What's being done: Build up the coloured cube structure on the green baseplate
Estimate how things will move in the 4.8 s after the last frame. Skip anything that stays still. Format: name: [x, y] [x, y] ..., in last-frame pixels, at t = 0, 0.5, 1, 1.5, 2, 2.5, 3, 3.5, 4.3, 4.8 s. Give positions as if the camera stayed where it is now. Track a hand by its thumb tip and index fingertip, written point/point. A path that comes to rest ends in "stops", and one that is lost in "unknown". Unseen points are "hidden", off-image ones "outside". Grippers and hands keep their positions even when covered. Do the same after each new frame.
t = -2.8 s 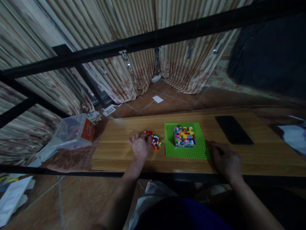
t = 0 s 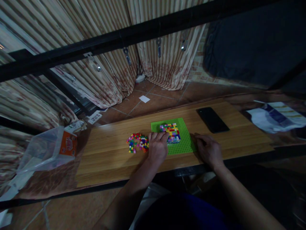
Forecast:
left hand: [166, 138]/[170, 135] [164, 140]/[168, 133] [133, 157]/[134, 152] [147, 149]/[146, 143] [146, 147]/[147, 144] [143, 148]/[147, 143] [135, 147]/[137, 142] [134, 154]/[135, 149] [129, 143]/[131, 143] [132, 144]/[132, 141]

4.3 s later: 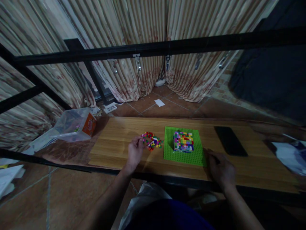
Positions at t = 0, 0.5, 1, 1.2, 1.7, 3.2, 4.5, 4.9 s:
small pale building brick: [142, 139] [145, 138] [146, 137] [146, 137] [149, 138] [150, 140] [152, 137] [160, 136]
left hand: [143, 138]/[144, 139] [146, 140]/[146, 137] [147, 139]/[147, 136] [148, 139]/[147, 137] [152, 140]/[151, 139] [153, 141]/[152, 139] [153, 140]/[154, 139] [161, 138]/[162, 137]

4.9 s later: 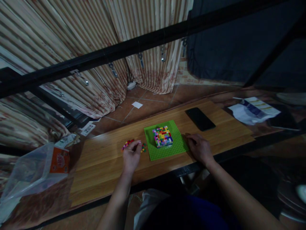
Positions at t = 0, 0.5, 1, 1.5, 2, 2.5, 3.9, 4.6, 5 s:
small pale building brick: [140, 142] [155, 136] [156, 134] [157, 134] [157, 134] [157, 135] hidden hidden hidden
small yellow building brick: hidden hidden hidden hidden hidden hidden hidden [137, 151] [150, 145]
left hand: [141, 144]/[142, 142] [155, 138]/[157, 136] [156, 136]/[158, 134] [157, 136]/[159, 135] [157, 136]/[157, 135] [156, 137]/[157, 133] [148, 147]/[151, 140] [135, 152]/[139, 151] [149, 147]/[152, 144]

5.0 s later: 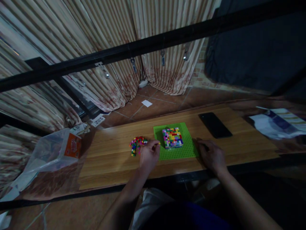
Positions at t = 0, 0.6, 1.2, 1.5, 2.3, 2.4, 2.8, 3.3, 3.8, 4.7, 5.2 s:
small yellow building brick: [159, 144] [166, 137] [168, 135] [168, 136] hidden hidden hidden hidden hidden hidden hidden
left hand: [158, 145]/[161, 143] [166, 140]/[169, 137] [167, 139]/[170, 136] [167, 139]/[170, 137] [165, 140]/[168, 136] [166, 140]/[168, 136] [166, 140]/[170, 139] [166, 140]/[170, 139] [146, 150]/[148, 144] [145, 155]/[147, 155] [146, 158]/[150, 156]

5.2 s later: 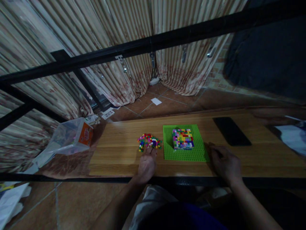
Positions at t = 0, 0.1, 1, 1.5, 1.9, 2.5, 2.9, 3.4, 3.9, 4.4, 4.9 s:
left hand: [153, 155]/[157, 154] [153, 156]/[158, 154] [149, 147]/[153, 145] [141, 141]/[146, 140] [145, 144]/[151, 141] [148, 144]/[150, 142] [146, 144]/[151, 140] [141, 159]/[148, 154] [148, 151]/[151, 148] [146, 149]/[150, 144] [147, 146]/[149, 144]

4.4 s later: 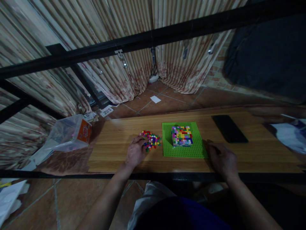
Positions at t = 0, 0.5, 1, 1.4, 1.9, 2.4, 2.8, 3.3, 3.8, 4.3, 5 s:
left hand: [145, 146]/[149, 141] [146, 143]/[148, 141] [169, 136]/[171, 136] [172, 134]/[175, 133] [171, 134]/[172, 130] [173, 130]/[173, 129] [174, 130]/[173, 128] [167, 138]/[168, 135] [135, 147]/[138, 144] [141, 144]/[144, 141] [143, 143]/[147, 141]

